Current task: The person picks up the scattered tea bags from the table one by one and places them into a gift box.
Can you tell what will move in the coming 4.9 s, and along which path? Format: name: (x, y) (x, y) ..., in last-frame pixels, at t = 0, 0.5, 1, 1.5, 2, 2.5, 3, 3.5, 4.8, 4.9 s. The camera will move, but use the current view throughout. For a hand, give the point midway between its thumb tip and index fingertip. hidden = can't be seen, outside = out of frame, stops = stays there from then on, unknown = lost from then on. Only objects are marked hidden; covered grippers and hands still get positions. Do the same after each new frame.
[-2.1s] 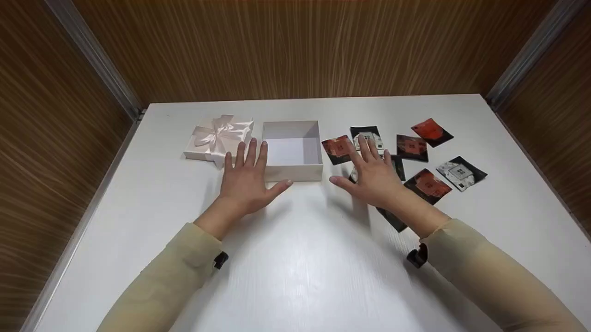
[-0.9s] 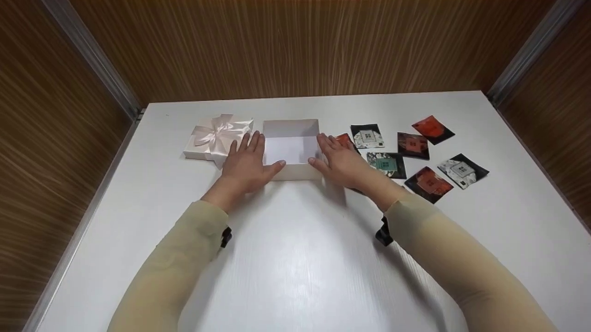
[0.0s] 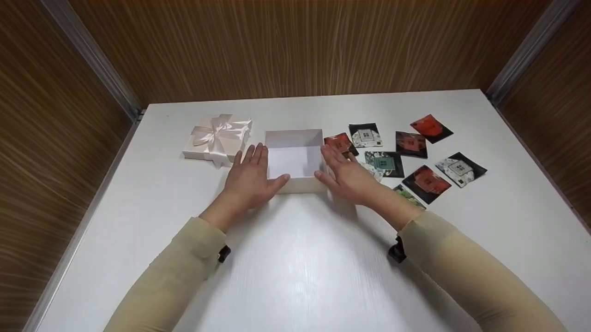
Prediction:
open white gift box: (295, 160) (301, 170) (307, 180) (313, 188) (316, 197) stops
left hand: (281, 158) (285, 169) unknown
right hand: (325, 157) (331, 168) (338, 179) (345, 188) (350, 198) (349, 197) (350, 196) (420, 145) (466, 162) (466, 163)

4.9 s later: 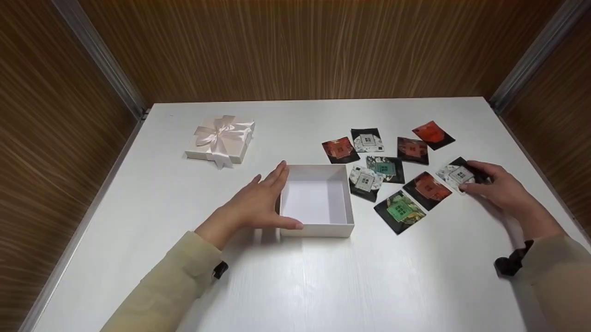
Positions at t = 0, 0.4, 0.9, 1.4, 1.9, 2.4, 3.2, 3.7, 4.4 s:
white and black tea bag: (460, 174) (460, 174) (462, 173) (466, 172) (478, 163) (432, 147) (328, 180) (308, 188) (300, 193)
right hand: (467, 170) (466, 170) (468, 169) (473, 168) (486, 156) (446, 139) (336, 173) (319, 182) (311, 187)

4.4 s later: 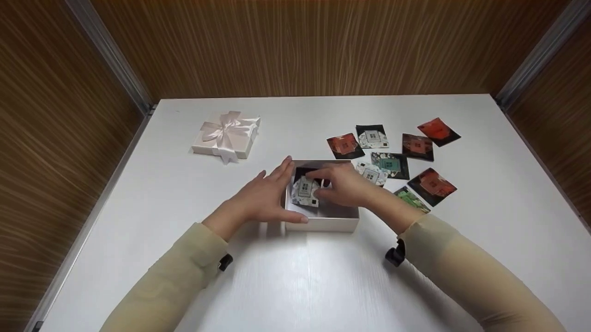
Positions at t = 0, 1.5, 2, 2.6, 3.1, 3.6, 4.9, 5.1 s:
right hand: (316, 182) (314, 177) (331, 167) (423, 156) (444, 174) (443, 177) (445, 176) (447, 173)

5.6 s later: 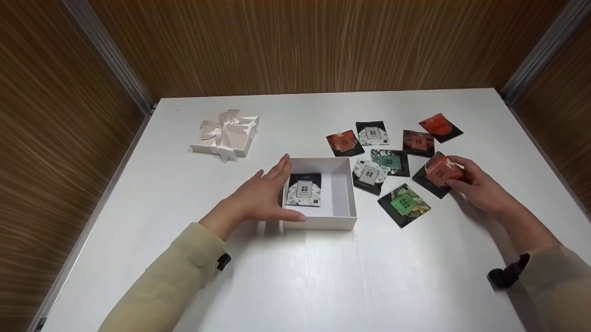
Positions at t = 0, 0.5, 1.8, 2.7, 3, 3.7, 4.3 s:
dark red and black tea bag: (438, 174) (441, 173) (352, 151) (318, 174) (311, 177) (304, 186) (302, 186)
right hand: (452, 167) (453, 164) (365, 146) (328, 169) (320, 172) (314, 181) (314, 182)

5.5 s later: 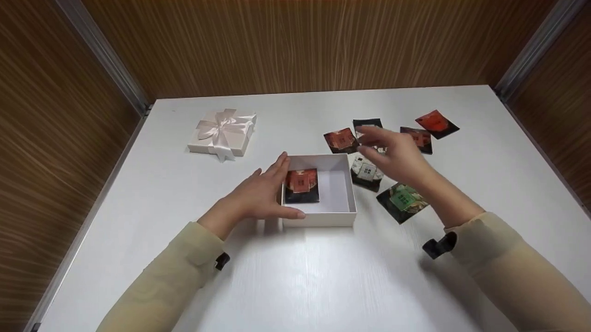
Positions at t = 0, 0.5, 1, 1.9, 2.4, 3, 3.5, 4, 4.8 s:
bright red and black tea bag: (437, 125) (437, 125) (437, 125) (437, 125) (439, 122) (437, 122) (440, 123) (442, 131) (457, 145)
right hand: (361, 137) (438, 118) (467, 117) (451, 120) (452, 119) (451, 122) (448, 124) (453, 128) (473, 132)

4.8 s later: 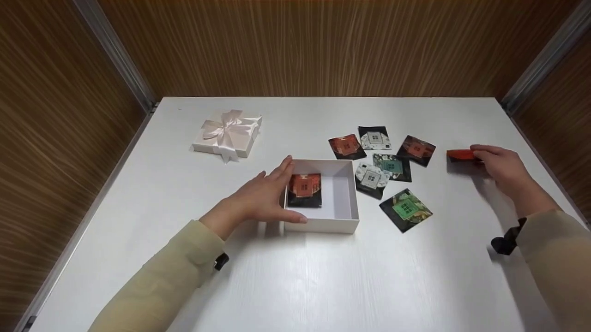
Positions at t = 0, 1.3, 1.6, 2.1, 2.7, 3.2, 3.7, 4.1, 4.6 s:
bright red and black tea bag: (464, 157) (379, 157) (362, 165) (335, 183) (321, 183) (305, 190) stops
right hand: (478, 144) (385, 151) (367, 161) (338, 173) (320, 174) (314, 181) stops

